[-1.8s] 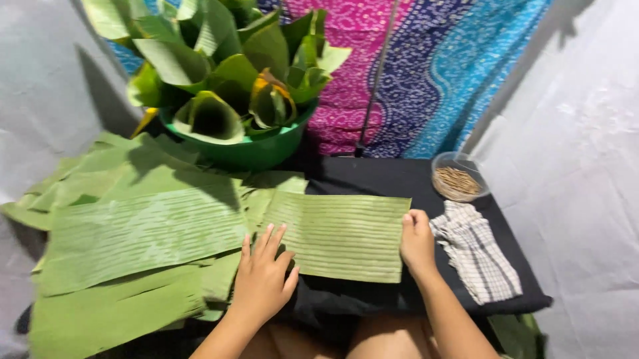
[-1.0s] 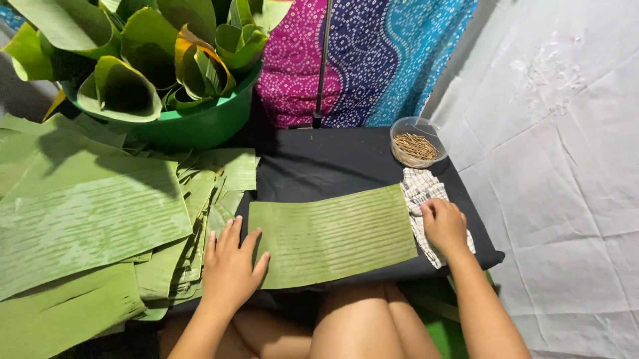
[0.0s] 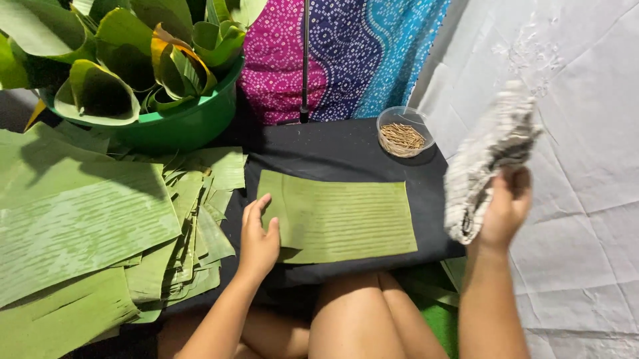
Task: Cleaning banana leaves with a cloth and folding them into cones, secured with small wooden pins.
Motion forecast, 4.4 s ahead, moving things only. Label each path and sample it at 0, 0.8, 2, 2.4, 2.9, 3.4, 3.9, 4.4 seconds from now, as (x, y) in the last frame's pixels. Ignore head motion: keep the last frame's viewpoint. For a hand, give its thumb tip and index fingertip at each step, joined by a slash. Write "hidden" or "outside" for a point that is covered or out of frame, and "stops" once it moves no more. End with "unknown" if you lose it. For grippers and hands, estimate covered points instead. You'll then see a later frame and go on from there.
banana leaf piece: (337, 219) (312, 207) (310, 213) (327, 195) (311, 209) (322, 199) (313, 206) (314, 205)
white checked cloth: (487, 160) (357, 201) (349, 169) (275, 205) (351, 160) (316, 200) (407, 181) (417, 184)
left hand: (276, 221)/(269, 195) (270, 236)/(258, 216) (280, 261)/(257, 233) (282, 262)/(258, 233) (284, 259)/(260, 230) (283, 259)/(260, 231) (292, 267)/(266, 231) (275, 251)/(272, 248)
right hand: (485, 171)/(506, 157) (331, 229)/(325, 212) (338, 177)/(344, 157) (269, 219)/(259, 203) (336, 169)/(345, 146) (309, 216)/(304, 191) (412, 189)/(402, 177) (349, 235)/(338, 214)

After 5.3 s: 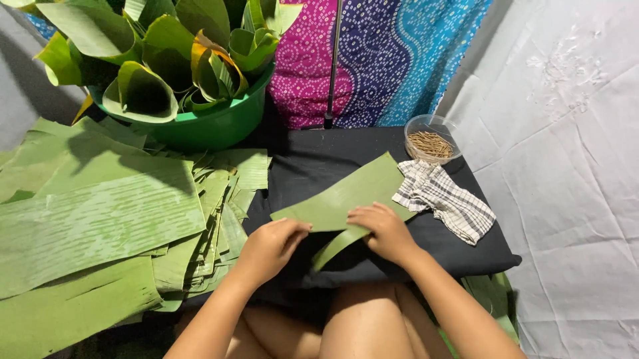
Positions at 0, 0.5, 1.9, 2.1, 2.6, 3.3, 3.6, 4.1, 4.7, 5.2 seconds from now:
banana leaf piece: (344, 201) (355, 211) (362, 227) (359, 229) (346, 234) (349, 232) (356, 195) (332, 233) (340, 241) (322, 266)
white checked cloth: (446, 199) hidden (310, 229) (316, 221) (437, 188) (452, 215) stops
left hand: (302, 235)/(308, 231) (283, 218)/(261, 187) (284, 278)/(269, 235) (280, 279)/(270, 229) (283, 281)/(269, 235) (285, 276)/(281, 243) (298, 261)/(294, 246) (308, 251)/(308, 251) (292, 259)/(299, 235) (294, 252)/(309, 225)
right hand: (368, 235)/(347, 221) (343, 168)/(348, 154) (287, 228)/(292, 207) (280, 237)/(284, 211) (404, 197)/(400, 183) (391, 213)/(422, 212) (429, 181)/(428, 161) (420, 290)/(388, 277) (400, 195)/(377, 224) (357, 191)/(358, 222)

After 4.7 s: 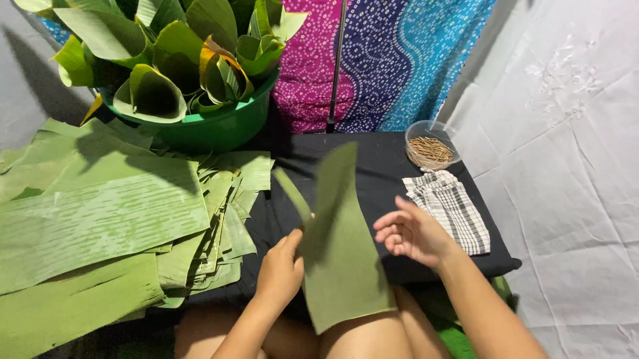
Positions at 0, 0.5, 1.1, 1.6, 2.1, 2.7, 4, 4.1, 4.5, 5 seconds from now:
banana leaf piece: (341, 244) (323, 268) (327, 253) (327, 256) (327, 263) (318, 264) (325, 252) (323, 253) (318, 257) (314, 267)
left hand: (294, 262)/(301, 238) (296, 254)/(311, 227) (286, 237)/(306, 224) (290, 245)/(300, 229) (283, 245)/(295, 226) (281, 250)/(266, 210) (297, 237)/(323, 223) (299, 238)/(321, 223) (288, 260)/(280, 208) (280, 261)/(266, 228)
right hand: (401, 199)/(378, 228) (358, 195)/(360, 225) (370, 215)/(361, 220) (372, 221)/(361, 230) (357, 255)/(352, 257) (367, 249)/(362, 244) (367, 226)/(345, 232) (374, 224)/(353, 231) (349, 236)/(348, 240) (348, 253)/(351, 255)

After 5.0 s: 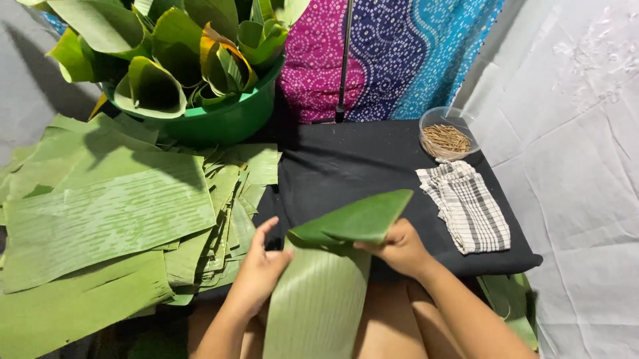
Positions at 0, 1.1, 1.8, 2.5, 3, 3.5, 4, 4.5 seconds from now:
banana leaf piece: (324, 261) (335, 247) (366, 244) (358, 246) (367, 247) (363, 231) (373, 213) (392, 138)
left hand: (289, 255)/(275, 221) (276, 258)/(281, 259) (339, 269)/(348, 208) (331, 278)/(343, 267) (343, 256)/(368, 257) (331, 237)/(362, 256) (348, 236)/(368, 246) (382, 155)/(399, 163)
right hand: (360, 247)/(363, 249) (379, 262)/(373, 253) (387, 286)/(393, 287) (420, 262)/(395, 242) (387, 270)/(377, 251) (375, 250)/(374, 218) (385, 225)/(388, 198) (468, 151)/(466, 147)

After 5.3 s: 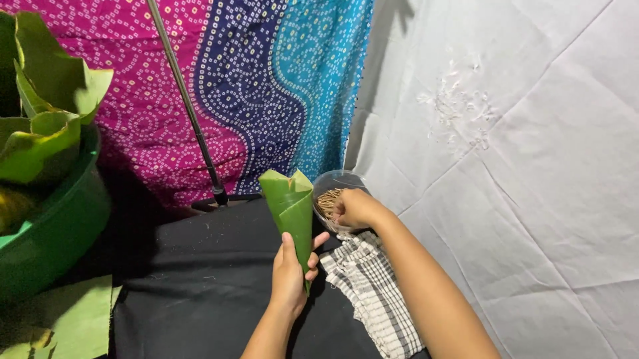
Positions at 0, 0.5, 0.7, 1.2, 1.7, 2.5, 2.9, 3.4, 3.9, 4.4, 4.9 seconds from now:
banana leaf piece: (292, 214) (292, 215) (289, 213) (286, 211) (290, 210) (293, 208) (298, 203) (325, 204) (294, 268) outside outside
small wooden pin: hidden (345, 203) (350, 198) (309, 221) (305, 226) (311, 227) (292, 240) (308, 245) hidden hidden hidden
left hand: (283, 233)/(308, 227) (283, 232)/(307, 227) (281, 232)/(304, 226) (279, 232)/(302, 231) (284, 232)/(306, 233) (290, 235)/(304, 233) (308, 234)/(310, 238) (304, 247)/(311, 274) (167, 296)/(190, 284) outside outside
right hand: (342, 224)/(341, 221) (348, 207)/(347, 204) (353, 203)/(350, 181) (321, 220)/(333, 205) (312, 230)/(324, 221) (317, 223)/(319, 218) (305, 231)/(315, 203) (327, 226)/(369, 181) (288, 307)/(297, 285) outside outside

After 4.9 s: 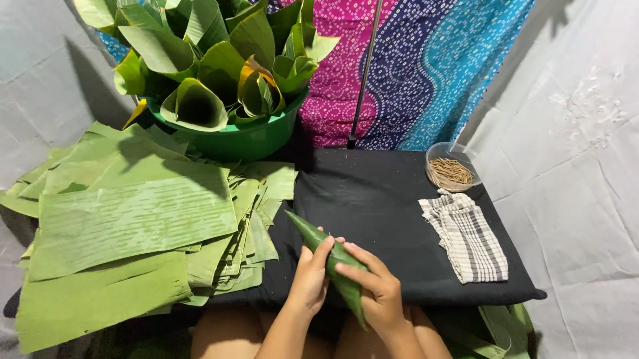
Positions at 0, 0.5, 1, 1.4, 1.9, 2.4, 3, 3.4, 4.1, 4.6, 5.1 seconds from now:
banana leaf piece: (337, 267) (338, 266) (335, 276) (339, 273) (331, 255) (326, 272) (335, 259) (312, 175) (233, 106) (234, 121) (223, 114)
left hand: (327, 241)/(323, 230) (302, 230)/(319, 218) (292, 231)/(304, 224) (291, 234)/(295, 212) (325, 242)/(340, 243) (308, 234)/(342, 233) (325, 247)/(313, 227) (290, 231)/(292, 190) (196, 119)/(191, 102) (201, 124)/(184, 100) (190, 108)/(191, 100)
right hand: (351, 287)/(337, 269) (351, 287)/(352, 256) (365, 305)/(352, 262) (381, 275)/(362, 252) (313, 333)/(298, 303) (353, 286)/(363, 252) (357, 276)/(352, 240) (332, 200)/(331, 151) (244, 91)/(234, 78) (238, 94)/(219, 89) (236, 92)/(223, 79)

